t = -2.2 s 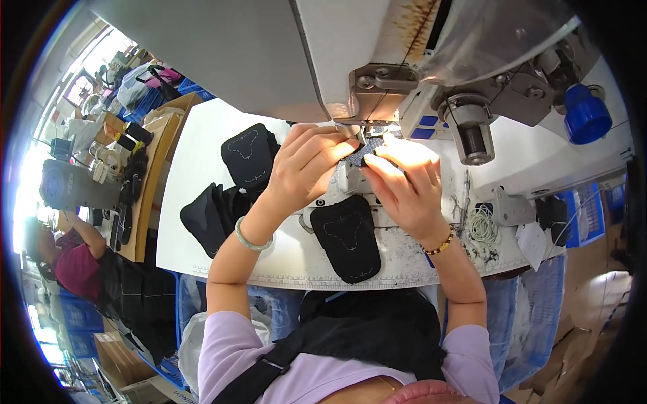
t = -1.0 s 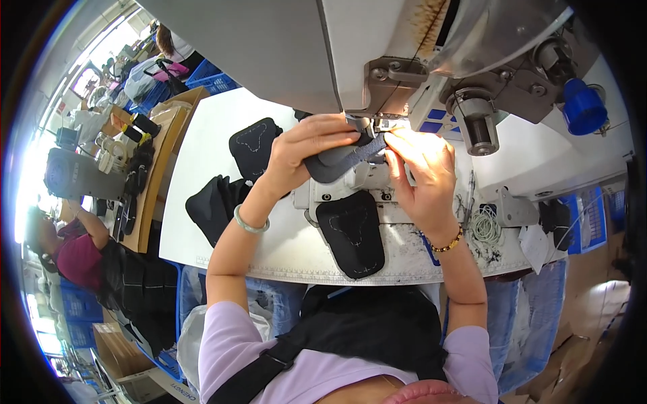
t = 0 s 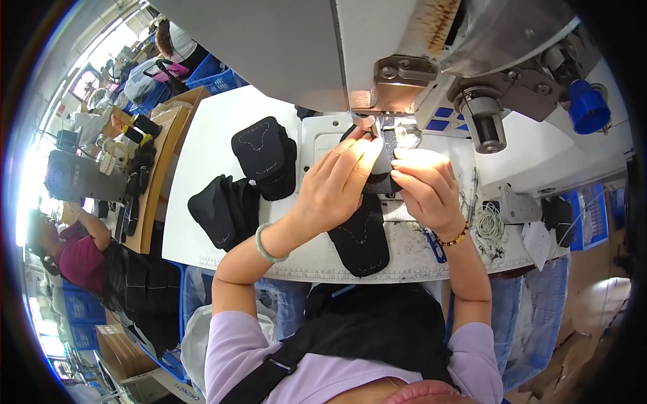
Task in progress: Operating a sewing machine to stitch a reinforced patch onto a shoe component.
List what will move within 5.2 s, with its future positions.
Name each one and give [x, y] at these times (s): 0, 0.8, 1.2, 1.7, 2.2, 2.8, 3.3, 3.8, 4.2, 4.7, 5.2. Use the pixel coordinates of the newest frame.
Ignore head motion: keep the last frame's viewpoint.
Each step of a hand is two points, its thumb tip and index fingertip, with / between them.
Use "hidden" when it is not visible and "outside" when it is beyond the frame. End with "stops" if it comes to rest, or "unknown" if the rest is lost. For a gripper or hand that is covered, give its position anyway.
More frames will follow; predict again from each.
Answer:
black mesh shoe tongue with sewn patch: [376, 165] [372, 147] [362, 146] [348, 147] [349, 152] [352, 160] [383, 167] [382, 164] [382, 162] [369, 156] [371, 154]
left hand: [357, 170]/[372, 145] [351, 147]/[363, 132] [323, 121]/[340, 116] [351, 116]/[363, 118] [354, 126]/[365, 118] [353, 141]/[362, 137] [384, 162]/[384, 157] [384, 157]/[381, 147] [379, 146]/[374, 136] [354, 132]/[364, 126] [346, 119]/[358, 115]
right hand: [396, 183]/[396, 173] [392, 166]/[389, 152] [393, 158]/[390, 145] [399, 155]/[396, 140] [382, 170]/[376, 160] [385, 178]/[370, 164] [410, 170]/[409, 155] [412, 168]/[410, 151] [415, 165]/[406, 150] [410, 171]/[398, 157] [456, 141]/[457, 131]

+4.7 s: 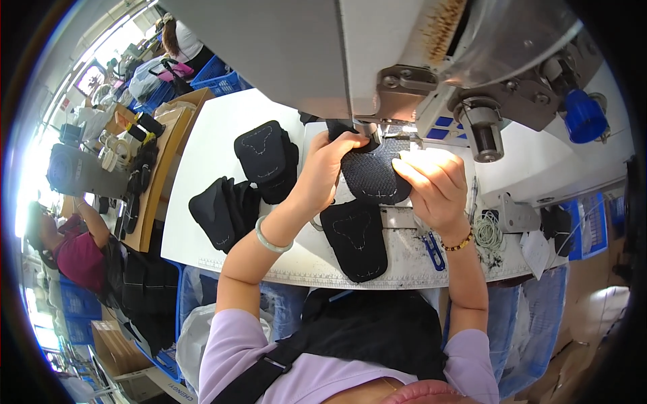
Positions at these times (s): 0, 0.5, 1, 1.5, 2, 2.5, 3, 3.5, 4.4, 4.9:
black mesh shoe tongue with sewn patch: [370, 164] [371, 160] [327, 136] [216, 214] stops
black mesh shoe tongue: [355, 240] [355, 240] [355, 240] [355, 240] [349, 240] [373, 214] [373, 219] [370, 217] [368, 174] [367, 169]
black three-lobed reinforcement patch: hidden [430, 188] [430, 188] [426, 184] [357, 231] [380, 203] [378, 206] [370, 204] [364, 146] [369, 147]
left hand: [356, 139]/[366, 134] [349, 127]/[361, 122] [305, 113]/[306, 109] [236, 207]/[213, 196] [353, 229]/[347, 220] [374, 207]/[380, 196] [371, 212]/[379, 202] [363, 200]/[371, 193] [358, 133]/[369, 130] [367, 142]/[371, 135]
right hand: [410, 179]/[399, 165] [457, 150]/[458, 140] [433, 196]/[441, 181] [428, 199]/[433, 196] [368, 243]/[372, 242] [390, 214]/[403, 208] [385, 215]/[396, 221] [404, 212]/[401, 213] [385, 185]/[383, 160] [391, 185]/[391, 165]

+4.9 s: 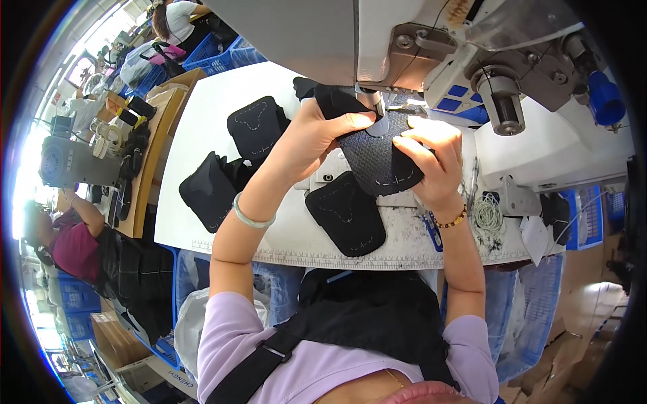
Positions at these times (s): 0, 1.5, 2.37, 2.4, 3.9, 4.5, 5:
black three-lobed reinforcement patch: [371, 120] [365, 116] [363, 113] [366, 114] [354, 140] [367, 141] [371, 138]
left hand: [367, 115]/[372, 108] [360, 112]/[369, 104] [361, 109]/[370, 104] [362, 109]/[371, 106] [354, 121]/[361, 112] [365, 128]/[368, 123] [324, 152]/[319, 126]
right hand: [392, 161]/[393, 140] [395, 160]/[385, 134] [396, 166]/[389, 143] [400, 166]/[389, 143] [429, 123]/[439, 107] [393, 154]/[407, 148] [416, 158]/[409, 151]

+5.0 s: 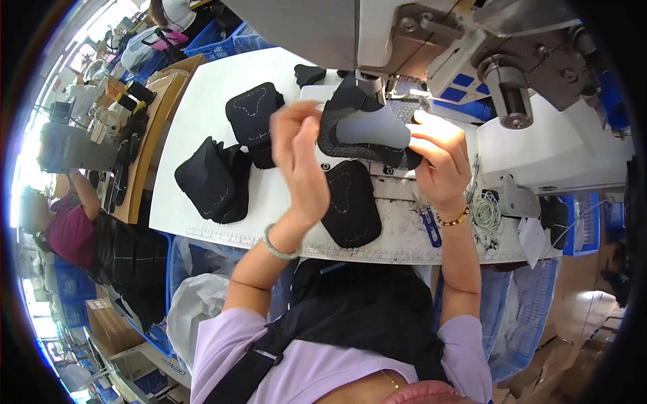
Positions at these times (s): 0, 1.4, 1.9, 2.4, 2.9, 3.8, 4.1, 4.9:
black mesh shoe tongue: [366, 126] [374, 129] [374, 129] [377, 132] [392, 131] [372, 125] [367, 120] [375, 117]
black three-lobed reinforcement patch: [370, 127] [380, 124] [382, 121] [383, 121] [383, 116] [377, 118] [374, 108] [371, 108]
left hand: [322, 139]/[318, 113] [345, 145]/[369, 130] [352, 147]/[382, 123] [355, 142]/[375, 125] [369, 145]/[384, 128] [349, 121]/[371, 109] [350, 108]/[364, 102] [347, 117]/[366, 107]
right hand: [416, 149]/[408, 142] [406, 150]/[411, 153] [406, 153]/[408, 153] [403, 162]/[406, 159] [416, 143]/[419, 137] [391, 149]/[387, 135] [389, 141]/[384, 124] [381, 141]/[389, 126]

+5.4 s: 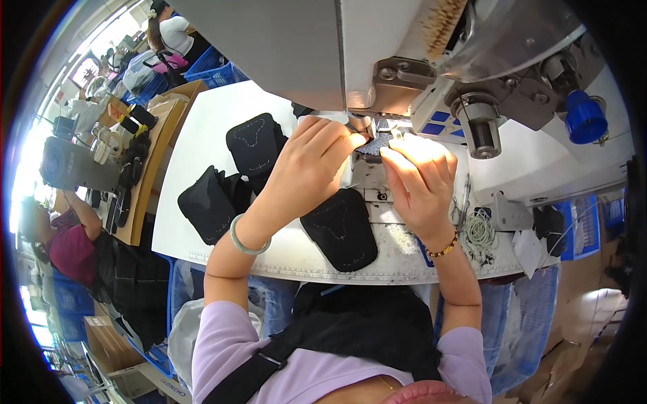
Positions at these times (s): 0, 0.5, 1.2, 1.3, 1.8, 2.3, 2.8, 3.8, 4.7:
black mesh shoe tongue: [370, 147] [346, 147] [370, 169] [374, 167] [370, 158] [364, 150] [354, 140] [347, 158] [376, 167]
black three-lobed reinforcement patch: [353, 141] [342, 144] [375, 168] [374, 165] [372, 150] [363, 140] [353, 134] [344, 140] [358, 159]
left hand: [339, 155]/[357, 141] [342, 157]/[354, 132] [351, 174]/[364, 150] [347, 175]/[364, 148] [347, 160]/[364, 138] [341, 148]/[354, 131] [335, 108]/[342, 104] [348, 133]/[357, 126] [369, 163]/[373, 156]
right hand: [388, 167]/[386, 155] [387, 153]/[390, 135] [387, 188]/[388, 180] [387, 188]/[389, 178] [391, 178]/[388, 163] [387, 167]/[381, 155] [390, 157]/[390, 142] [373, 176]/[367, 166] [406, 171]/[406, 157]

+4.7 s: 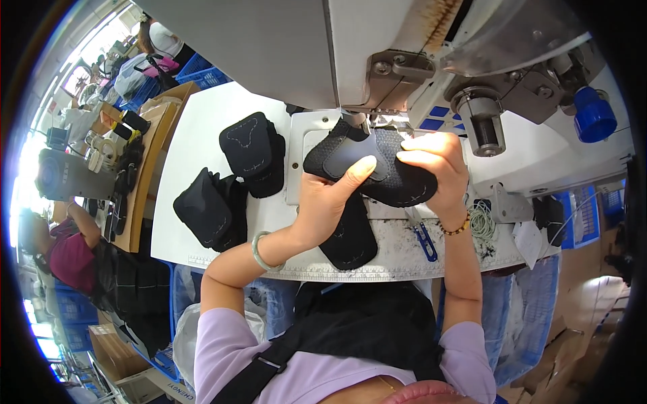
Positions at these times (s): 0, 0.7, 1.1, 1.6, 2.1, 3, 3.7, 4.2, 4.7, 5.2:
black mesh shoe tongue: [372, 166] [372, 160] [360, 162] [363, 153] [357, 156] [312, 212] [208, 198] stops
black three-lobed reinforcement patch: [354, 159] [352, 149] [355, 144] [355, 131] [351, 139] [305, 202] [204, 190] stops
black mesh shoe tongue: [349, 235] [349, 235] [349, 235] [349, 235] [349, 235] [349, 235] [349, 235] [349, 235] [357, 243] [319, 234]
left hand: [366, 162]/[369, 155] [368, 150]/[365, 135] [348, 136]/[355, 133] [342, 128]/[356, 125] [337, 138]/[344, 131] [278, 198]/[290, 203] [186, 196]/[173, 190] [333, 229]/[319, 201] [327, 224]/[323, 196] [275, 197]/[292, 187]
right hand: [403, 169]/[403, 155] [405, 163]/[401, 148] [407, 171]/[392, 159] [411, 162]/[395, 148] [408, 162]/[406, 153] [374, 212]/[369, 210] [427, 181]/[432, 171] [425, 182]/[427, 174] [422, 185]/[425, 176] [418, 174]/[421, 170]

